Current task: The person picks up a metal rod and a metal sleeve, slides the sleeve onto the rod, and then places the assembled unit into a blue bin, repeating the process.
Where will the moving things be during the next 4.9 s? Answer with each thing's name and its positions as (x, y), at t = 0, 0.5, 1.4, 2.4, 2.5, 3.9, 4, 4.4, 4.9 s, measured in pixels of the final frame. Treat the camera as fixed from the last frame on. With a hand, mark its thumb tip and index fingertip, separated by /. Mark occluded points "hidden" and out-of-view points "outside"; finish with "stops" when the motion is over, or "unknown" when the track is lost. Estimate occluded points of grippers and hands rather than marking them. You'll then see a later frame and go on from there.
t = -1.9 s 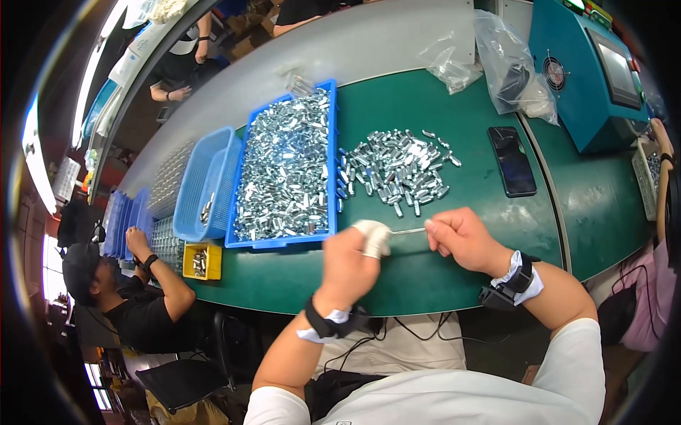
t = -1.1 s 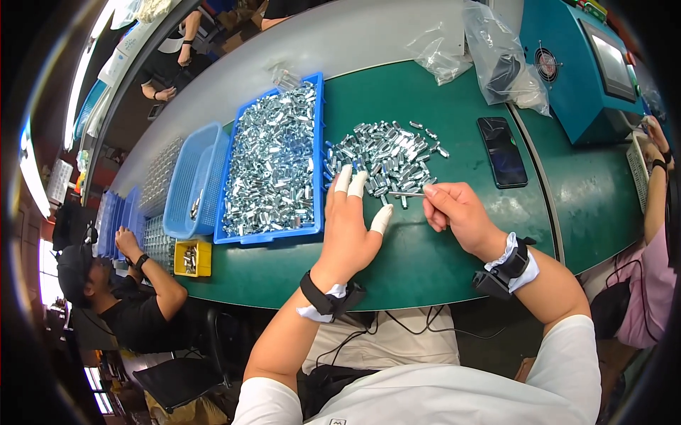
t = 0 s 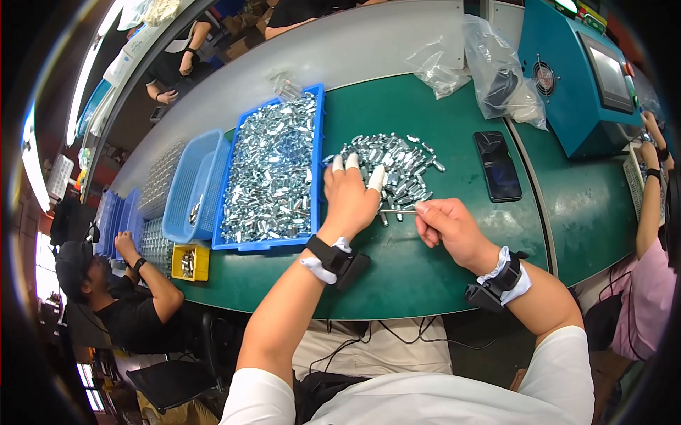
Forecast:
thin metal rod: (399, 211) (405, 208) (398, 207) (385, 240) (385, 240) (391, 245) (389, 250) (397, 252) (394, 247)
pile of silver metal sleeves: (389, 170) (395, 174) (384, 187) (390, 187) stops
silver metal sleeve: hidden hidden hidden hidden hidden (372, 250) (370, 255) (377, 253) (386, 249)
left hand: (377, 172)/(348, 155) (385, 189)/(358, 163) (380, 152)/(375, 132) (357, 247)/(358, 239) (359, 248)/(359, 240) (373, 259)/(375, 249) (378, 257)/(379, 249) (397, 249)/(394, 248) (392, 251)/(389, 245)
right hand: (420, 205)/(423, 234) (423, 200)/(424, 230) (419, 198)/(421, 228) (403, 232)/(412, 254) (404, 233)/(412, 255) (404, 241)/(413, 260) (401, 242)/(410, 261) (403, 245)/(414, 265) (402, 238)/(413, 261)

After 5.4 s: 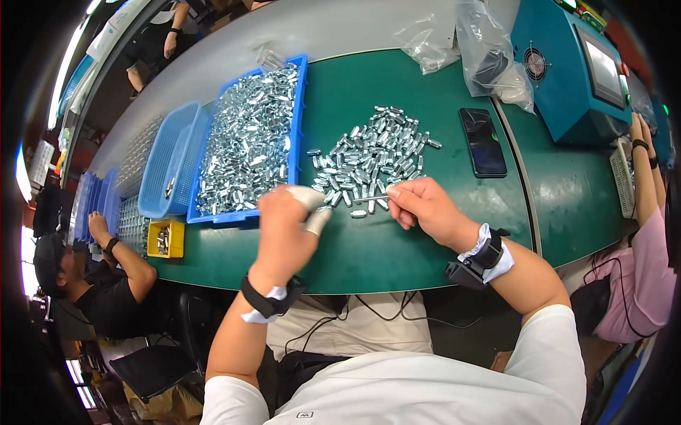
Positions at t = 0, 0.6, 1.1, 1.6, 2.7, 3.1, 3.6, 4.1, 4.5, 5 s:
thin metal rod: (371, 199) (366, 212) (368, 213) (380, 213) (373, 193) (370, 203) (370, 204) (375, 209) (384, 214) (371, 213)
silver metal sleeve: (359, 214) (359, 214) (359, 214) (359, 214) (359, 214) (358, 216) (342, 206) (352, 213) hidden hidden
left hand: (315, 205)/(312, 190) (338, 229)/(338, 212) (349, 222)/(352, 210) (381, 222)/(380, 203) (339, 227)/(340, 212) (350, 226)/(355, 212) (342, 211)/(345, 198) (361, 206)/(365, 221) (381, 220)/(379, 227) (341, 216)/(338, 209)
right hand: (392, 189)/(398, 218) (385, 204)/(393, 229) (386, 211)/(396, 230) (385, 212)/(395, 233) (394, 182)/(401, 214) (389, 192)/(397, 220) (389, 193)/(397, 220) (387, 201)/(397, 227) (388, 206)/(402, 235) (386, 203)/(401, 233)

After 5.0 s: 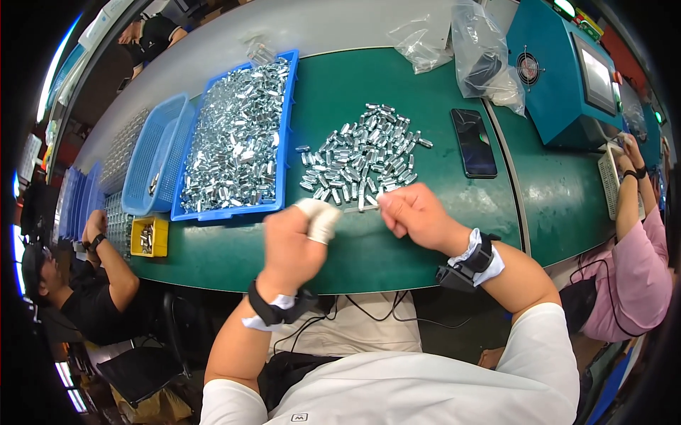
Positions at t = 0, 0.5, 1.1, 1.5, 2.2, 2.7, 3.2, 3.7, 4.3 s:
silver metal sleeve: hidden (323, 188) (345, 212) (346, 216) (347, 222) hidden hidden hidden hidden
silver metal sleeve: hidden hidden (301, 188) (301, 188) (301, 188) (301, 188) (300, 192) (334, 219) (359, 220)
left hand: (331, 212)/(328, 205) (316, 204)/(323, 186) (344, 212)/(343, 206) (371, 218)/(366, 218) (360, 225)/(356, 213) (284, 193)/(279, 187) (293, 194)/(297, 185) (330, 227)/(338, 215) (368, 223)/(364, 196)

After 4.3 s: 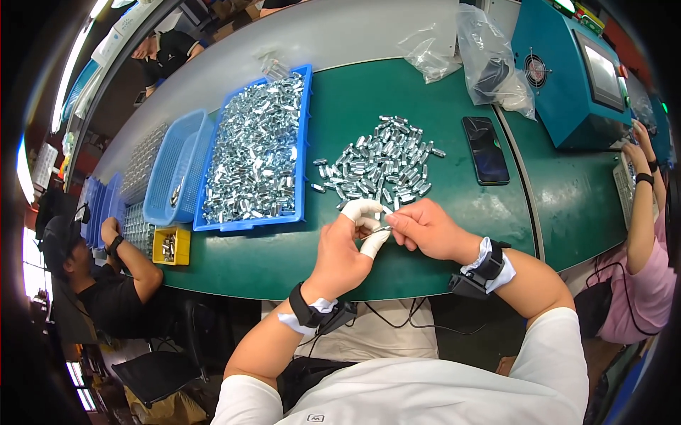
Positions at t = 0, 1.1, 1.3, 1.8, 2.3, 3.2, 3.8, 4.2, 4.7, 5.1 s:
thin metal rod: (383, 227) (377, 216) (377, 213) (380, 221) (384, 224) (380, 207) (379, 211) (379, 222) (387, 220) (381, 208)
silver metal sleeve: hidden (342, 203) (344, 210) (359, 225) (371, 229) hidden hidden hidden hidden hidden
silver metal sleeve: hidden hidden hidden hidden hidden hidden (339, 209) (354, 216) (374, 225) hidden
left hand: (384, 233)/(379, 207) (335, 207)/(340, 194) (343, 213)/(345, 203) (351, 223)/(351, 214) (385, 230)/(384, 225) (306, 205)/(301, 191) (339, 215)/(338, 202) (370, 230)/(367, 229) (389, 226)/(382, 223) (279, 179)/(279, 178)
right hand: (388, 218)/(403, 245) (394, 203)/(407, 233) (395, 201)/(407, 231) (397, 204)/(407, 230) (391, 215)/(403, 239) (399, 194)/(409, 226) (397, 198)/(405, 229) (388, 211)/(401, 240) (393, 210)/(404, 241) (402, 195)/(409, 227)

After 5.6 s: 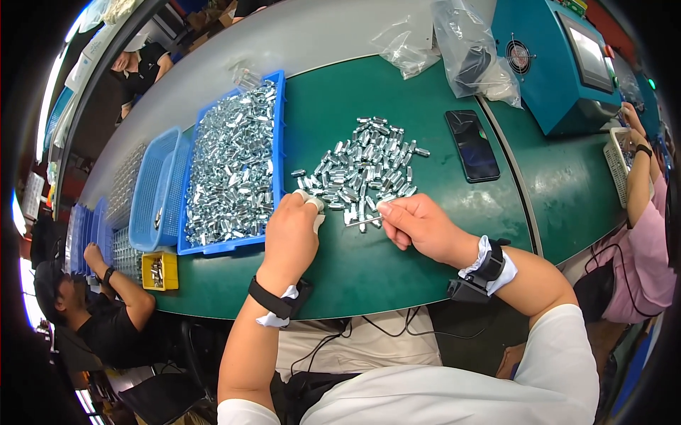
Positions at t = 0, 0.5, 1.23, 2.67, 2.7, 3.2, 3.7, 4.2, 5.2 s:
thin metal rod: (365, 221) (363, 225) (373, 231) (365, 207) (367, 208) (371, 199) (374, 212) (377, 226) (378, 236)
silver metal sleeve: (318, 214) (343, 228) (357, 238) hidden hidden hidden hidden hidden hidden
silver metal sleeve: hidden hidden hidden (342, 208) (345, 209) (350, 200) (356, 213) (368, 229) (369, 234)
left hand: (315, 218)/(320, 203) (333, 227)/(334, 216) (375, 234)/(369, 233) (329, 211)/(338, 202) (330, 207)/(340, 200) (341, 207)/(352, 198) (343, 216)/(356, 206) (360, 230)/(362, 223) (376, 242)/(372, 235)
right hand: (382, 204)/(395, 237) (380, 208)/(394, 240) (380, 215)/(393, 246) (387, 198)/(395, 229) (388, 197)/(396, 227) (390, 192)/(396, 220) (392, 202)/(398, 226) (388, 218)/(394, 237) (382, 230)/(393, 254)

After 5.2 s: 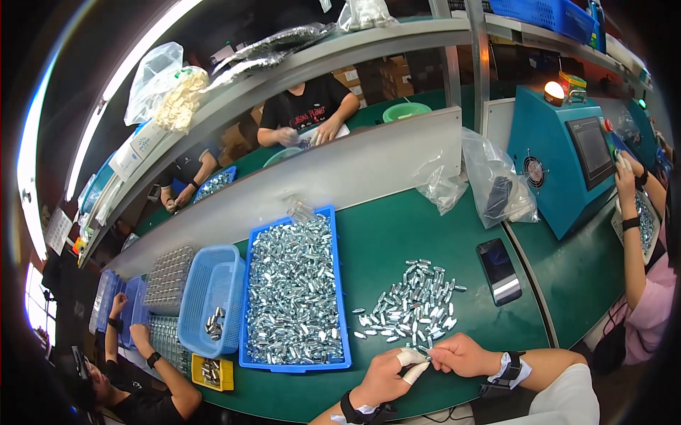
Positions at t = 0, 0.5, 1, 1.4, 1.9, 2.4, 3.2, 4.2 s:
thin metal rod: (427, 358) (428, 360) (428, 360) (426, 362) (422, 345) (427, 336) (420, 337) (424, 351)
silver metal sleeve: hidden hidden hidden hidden hidden hidden (403, 337) (413, 357)
left hand: (427, 364)/(424, 360) (430, 367)/(428, 364) (428, 367)/(427, 360) (420, 363)/(417, 359) (390, 349)/(385, 343) (346, 345)/(337, 332) (393, 342)/(396, 339) (428, 354)/(425, 347)
right hand: (431, 354)/(438, 369) (433, 357)/(441, 370) (432, 357)/(437, 370) (433, 358)/(436, 371) (437, 340)/(441, 358) (439, 330)/(442, 350) (436, 334)/(438, 352) (432, 342)/(442, 362)

